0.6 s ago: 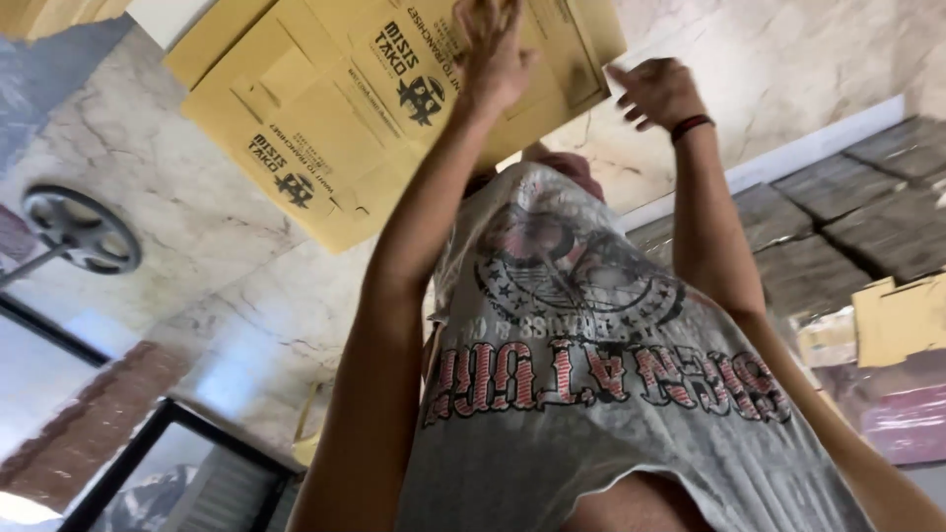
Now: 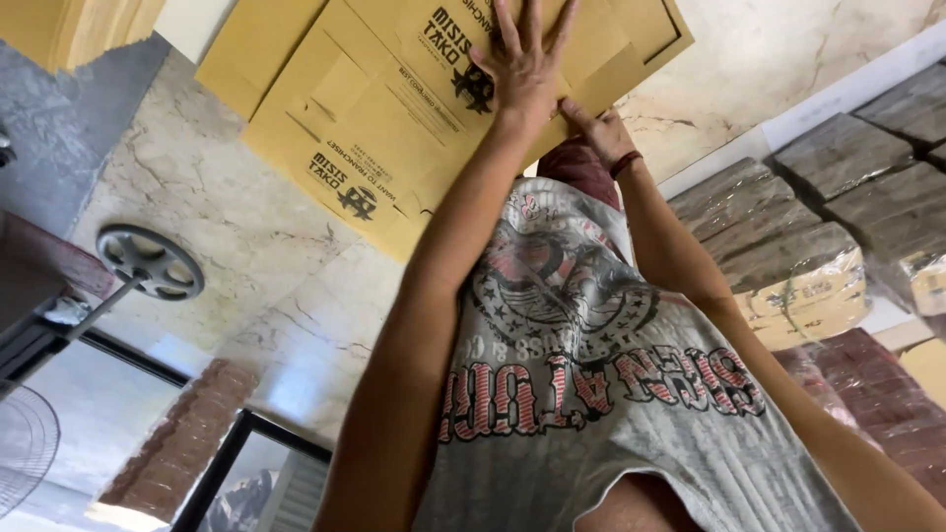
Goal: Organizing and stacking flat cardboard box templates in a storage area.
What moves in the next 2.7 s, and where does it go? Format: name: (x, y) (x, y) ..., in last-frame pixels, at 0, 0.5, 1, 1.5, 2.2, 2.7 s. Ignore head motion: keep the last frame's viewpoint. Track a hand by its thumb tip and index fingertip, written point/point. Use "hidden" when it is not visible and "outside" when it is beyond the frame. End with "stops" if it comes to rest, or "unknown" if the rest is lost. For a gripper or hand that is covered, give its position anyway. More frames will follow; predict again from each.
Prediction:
flat yellow printed cardboard box template: (451, 92) (444, 77) (432, 71) (436, 64) (423, 92) (440, 77)
left hand: (537, 88)/outside (499, 66)/(572, 15) (493, 40)/(571, 12) (483, 74)/(568, 18) (429, 66)/(504, 21) (482, 53)/(510, 11)
right hand: (559, 98)/(579, 115) (551, 86)/(559, 79) (545, 80)/(541, 84) (539, 105)/(537, 99) (489, 156)/(489, 145) (649, 59)/(630, 79)

